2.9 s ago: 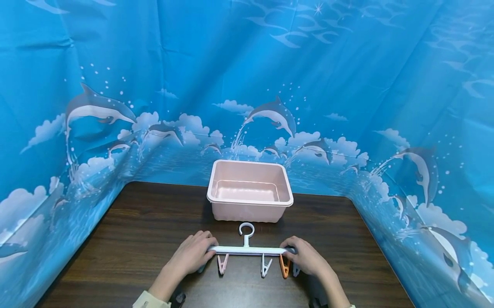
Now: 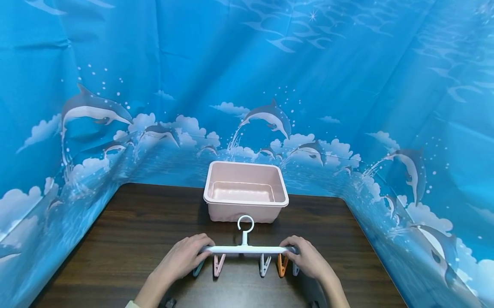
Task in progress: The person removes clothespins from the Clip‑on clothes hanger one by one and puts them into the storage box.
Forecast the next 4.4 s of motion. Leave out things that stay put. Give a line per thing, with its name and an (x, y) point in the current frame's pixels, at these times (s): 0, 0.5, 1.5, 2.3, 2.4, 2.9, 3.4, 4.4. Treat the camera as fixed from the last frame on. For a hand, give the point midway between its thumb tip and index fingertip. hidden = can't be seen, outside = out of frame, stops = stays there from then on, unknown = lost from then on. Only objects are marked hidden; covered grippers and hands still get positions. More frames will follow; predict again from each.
light blue clip hanger: (245, 249) (244, 246) (244, 241) (245, 228) (245, 227) (250, 220) (249, 212) (244, 205)
pale blue clothespin: (296, 269) (294, 263) (292, 256) hidden hidden hidden hidden hidden
orange clothespin: (282, 266) (280, 259) (277, 251) (278, 241) (279, 239) (284, 231) (283, 223) (279, 214)
left hand: (208, 252) (207, 250) (206, 245) (208, 227) (209, 225) (213, 220) (212, 213) (206, 208)
right hand: (275, 253) (275, 249) (275, 243) (276, 234) (278, 232) (283, 224) (283, 216) (284, 205)

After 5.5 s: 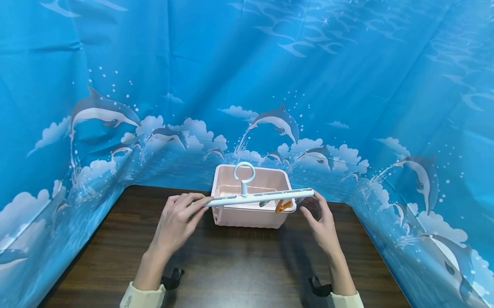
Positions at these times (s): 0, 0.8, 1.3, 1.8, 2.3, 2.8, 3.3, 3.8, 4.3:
pale blue clothespin: (302, 199) (303, 197) (302, 197) (302, 196) (304, 198) (306, 199) (309, 196) (312, 198) (313, 201)
right hand: (300, 198) (298, 194) (295, 198) (294, 199) (297, 200) (299, 200) (302, 197) (307, 198) (311, 202)

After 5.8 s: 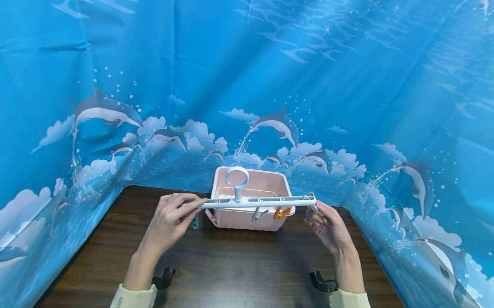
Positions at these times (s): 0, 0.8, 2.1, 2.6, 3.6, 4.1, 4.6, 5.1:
light blue clip hanger: (238, 203) (238, 201) (233, 197) (231, 196) (230, 195) stops
pale blue clothespin: (313, 207) (311, 206) (305, 201) (296, 198) (276, 187) hidden hidden hidden
orange clothespin: (282, 212) (279, 210) (275, 204) (274, 203) (273, 203) stops
left hand: (197, 206) (196, 204) (191, 203) (189, 202) stops
right hand: (309, 206) (306, 206) (302, 200) (291, 194) (271, 188) (261, 187) stops

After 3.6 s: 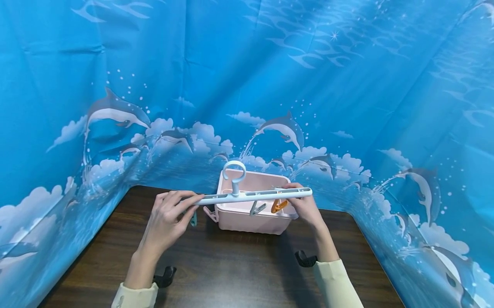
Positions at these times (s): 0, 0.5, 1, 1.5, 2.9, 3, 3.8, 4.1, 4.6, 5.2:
right hand: (276, 191) (266, 190) (267, 190) (268, 187) (270, 196) (267, 197) (266, 199) (267, 198) stops

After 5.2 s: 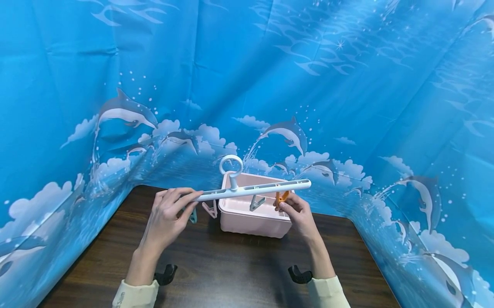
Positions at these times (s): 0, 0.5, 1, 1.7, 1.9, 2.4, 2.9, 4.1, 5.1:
light blue clip hanger: (235, 192) (234, 192) (235, 193) (237, 195) (239, 195) (241, 198) (243, 199) (242, 197) (241, 196)
orange clothespin: (283, 198) (287, 197) (288, 197) (290, 200) (291, 200) (293, 201) (295, 204) (298, 204) hidden
right hand: (273, 199) (282, 195) (282, 194) (284, 197) (286, 196) stops

